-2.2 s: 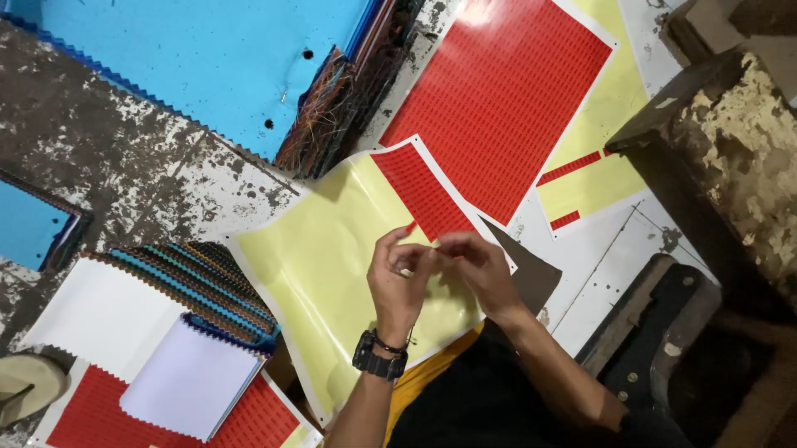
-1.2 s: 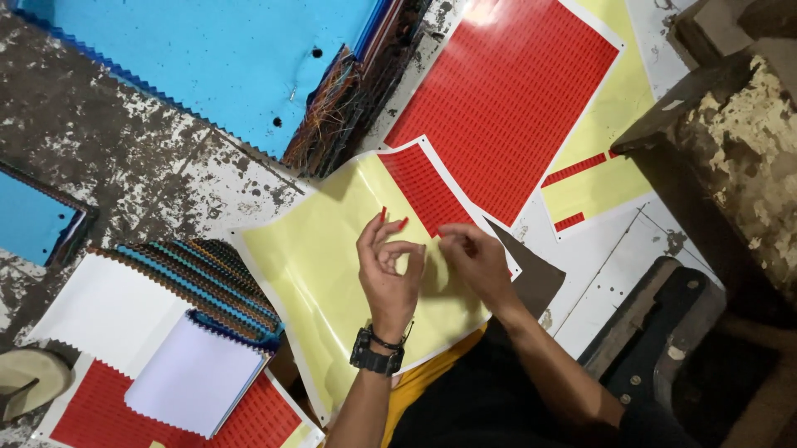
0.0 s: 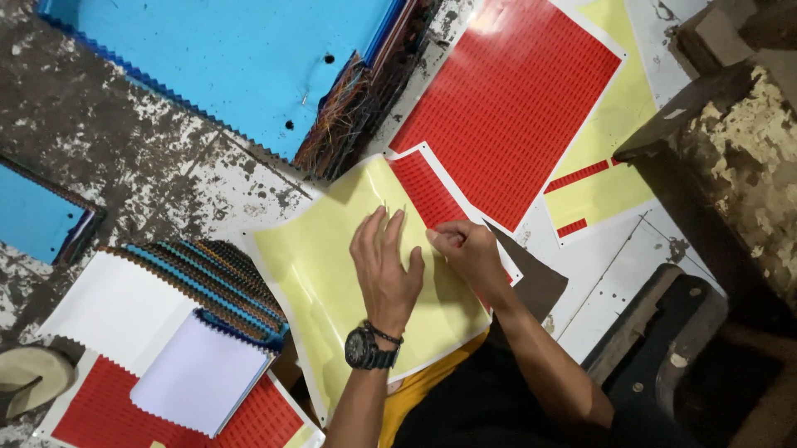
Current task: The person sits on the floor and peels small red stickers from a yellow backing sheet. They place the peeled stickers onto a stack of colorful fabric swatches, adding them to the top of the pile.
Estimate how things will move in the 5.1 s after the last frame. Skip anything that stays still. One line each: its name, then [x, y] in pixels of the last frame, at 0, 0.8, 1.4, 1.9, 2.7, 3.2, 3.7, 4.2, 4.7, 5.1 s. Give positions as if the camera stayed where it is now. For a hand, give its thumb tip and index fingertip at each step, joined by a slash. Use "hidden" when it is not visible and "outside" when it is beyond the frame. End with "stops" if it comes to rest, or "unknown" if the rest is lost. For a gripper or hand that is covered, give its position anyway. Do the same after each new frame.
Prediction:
small red sticker: [403, 208] [381, 213] [362, 218] [346, 228] [149, 359] outside [44, 397] [61, 324] [58, 320] [44, 333]
small red sticker: [385, 204] [363, 210] [351, 219] [335, 231] [136, 348] outside hidden hidden hidden hidden
small red sticker: hidden hidden [373, 226] [354, 234] hidden hidden hidden hidden hidden hidden
small red sticker: hidden hidden [379, 244] [359, 253] [176, 374] hidden hidden hidden hidden hidden
left hand: [416, 242]/[400, 210] [395, 239]/[364, 218] [362, 244]/[349, 221] [347, 257]/[334, 234] [120, 419]/[158, 350] outside outside/[27, 416] [78, 355]/[70, 344] [68, 360]/[55, 337] [67, 364]/[52, 336]
right hand: [430, 242]/[435, 233] [436, 243]/[436, 238] [382, 292]/[382, 275] [387, 299]/[386, 297] [275, 339]/[270, 320] outside [57, 388]/[58, 389] [78, 321]/[82, 317] [98, 307]/[96, 301] [88, 292]/[74, 293]

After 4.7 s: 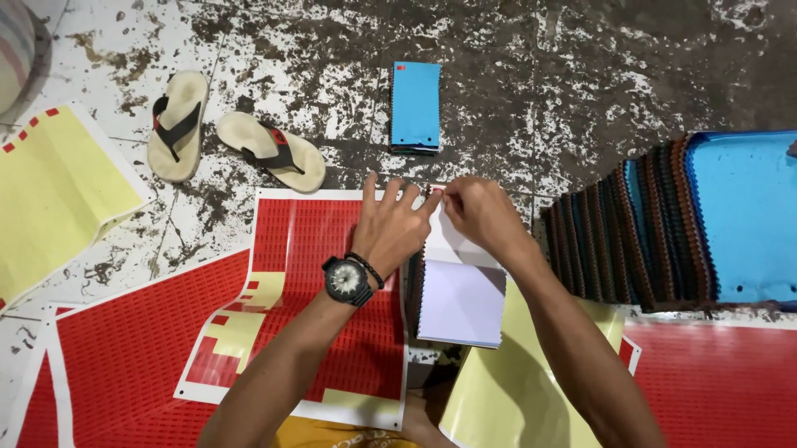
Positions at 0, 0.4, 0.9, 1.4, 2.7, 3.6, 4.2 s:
small red sticker: hidden hidden [416, 188] [438, 197] [440, 190] hidden hidden
left hand: [421, 211]/[434, 197] [419, 213]/[436, 196] [399, 196]/[412, 174] [421, 200]/[436, 180] [398, 193]/[417, 162] [420, 200]/[435, 170] [419, 200]/[435, 174]
right hand: [447, 205]/[446, 201] [457, 196]/[455, 189] [460, 197]/[463, 205] [454, 212]/[447, 205] [462, 193]/[466, 199] [451, 209]/[443, 201] [452, 211]/[446, 210]

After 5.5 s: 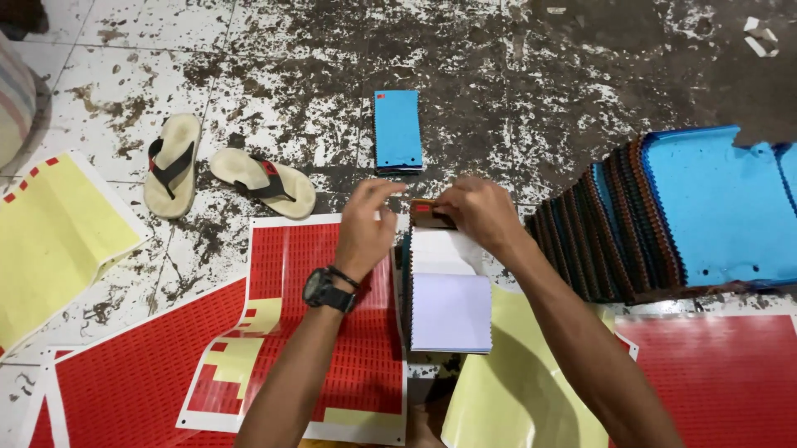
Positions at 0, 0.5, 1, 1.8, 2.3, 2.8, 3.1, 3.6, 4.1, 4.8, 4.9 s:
left hand: [383, 208]/[406, 190] [403, 207]/[408, 180] [395, 207]/[408, 190] [402, 219]/[421, 214] [382, 212]/[396, 191] [426, 185]/[432, 180] [444, 188]/[441, 179] [450, 191]/[432, 176] [438, 187]/[421, 176] [407, 221]/[413, 217] [409, 223]/[417, 215]
right hand: [442, 209]/[445, 206] [436, 227]/[431, 222] [436, 223]/[434, 222] [436, 220]/[438, 215] [441, 208]/[452, 216] [428, 238]/[422, 234] [427, 238]/[419, 232] [428, 240]/[423, 233] [425, 236]/[423, 234] [439, 219]/[438, 219] [438, 219]/[437, 218]

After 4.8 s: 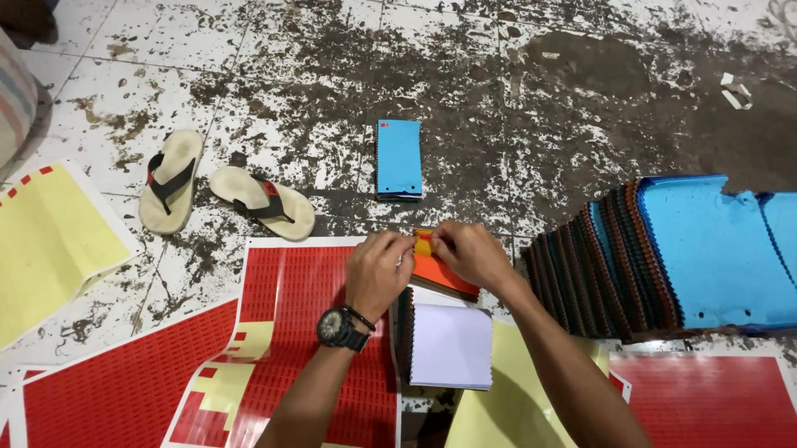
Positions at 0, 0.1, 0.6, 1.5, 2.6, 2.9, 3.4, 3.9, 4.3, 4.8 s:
left hand: [406, 250]/[412, 246] [408, 251]/[417, 244] [409, 252]/[424, 241] [435, 206]/[451, 206] [401, 249]/[417, 247] [404, 251]/[417, 247] [392, 248]/[411, 231] [400, 250]/[414, 234] [402, 246]/[417, 235] [420, 265]/[427, 252]
right hand: [438, 249]/[437, 248] [437, 249]/[435, 247] [442, 243]/[440, 231] [433, 273]/[425, 267] [433, 251]/[431, 251] [438, 248]/[442, 227] [445, 250]/[446, 257] [450, 270]/[425, 245] [450, 255]/[442, 247] [458, 364]/[444, 362]

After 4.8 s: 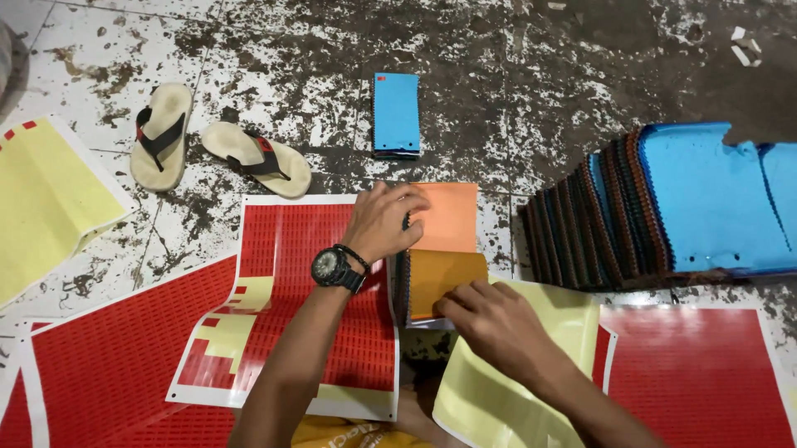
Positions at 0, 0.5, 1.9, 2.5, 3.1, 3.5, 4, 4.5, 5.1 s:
yellow backing sheet with a band of red stickers: [526, 363] [526, 363] [540, 384] stops
small red sticker: hidden hidden hidden hidden hidden [596, 368] [608, 349] [586, 341] [599, 334]
small red sticker: hidden hidden hidden hidden hidden hidden hidden [583, 351] [599, 343]
left hand: [420, 219]/[426, 206] [453, 229]/[466, 222] [580, 401]/[594, 380] [581, 400]/[595, 379] [598, 383]/[594, 382] [589, 379]/[598, 369] [606, 381]/[604, 350] [575, 384]/[585, 340] [609, 384]/[594, 331]
right hand: [457, 312]/[444, 310] [524, 329]/[527, 312] [588, 382]/[593, 386] [588, 382]/[594, 386] [609, 404]/[600, 387] [585, 383]/[591, 382] [593, 393]/[596, 380] [588, 374]/[598, 379] [625, 390]/[616, 381]

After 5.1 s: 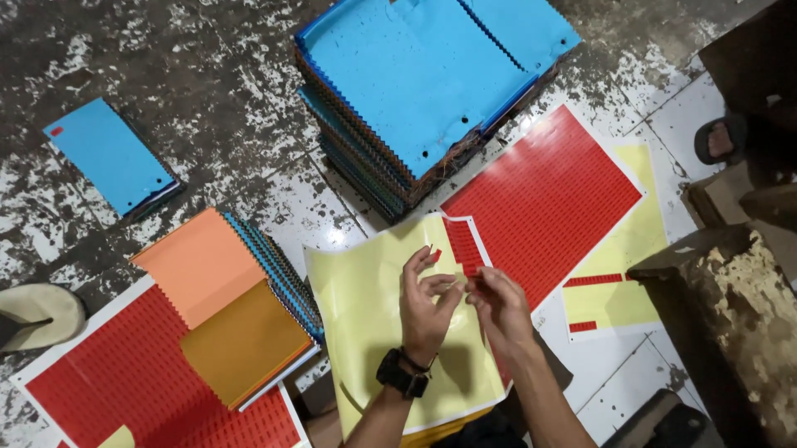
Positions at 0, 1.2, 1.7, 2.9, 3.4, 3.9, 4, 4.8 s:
small red sticker: [431, 248] [402, 242] hidden [389, 254] [394, 248] [397, 258] [409, 258] [347, 251]
small red sticker: [436, 256] hidden hidden hidden hidden [405, 264] [401, 263] [362, 250]
small red sticker: hidden [432, 275] hidden hidden hidden hidden hidden [382, 252]
small red sticker: hidden hidden hidden [404, 275] [407, 277] [410, 279] [408, 277] [391, 264]
small red sticker: hidden hidden hidden hidden hidden [409, 327] [404, 327] [360, 330]
left hand: [462, 287]/[427, 248] [445, 302]/[404, 246] [425, 295]/[422, 260] [415, 285]/[393, 260] [410, 276]/[389, 251] [399, 277]/[390, 259] [418, 277]/[405, 253] [333, 272]/[345, 254]
right hand: [484, 273]/[476, 268] [464, 288]/[447, 302] [453, 258]/[455, 264] [461, 281]/[461, 279] [465, 262]/[472, 255] [449, 258]/[458, 256] [450, 259]/[460, 255] [377, 349]/[381, 346]

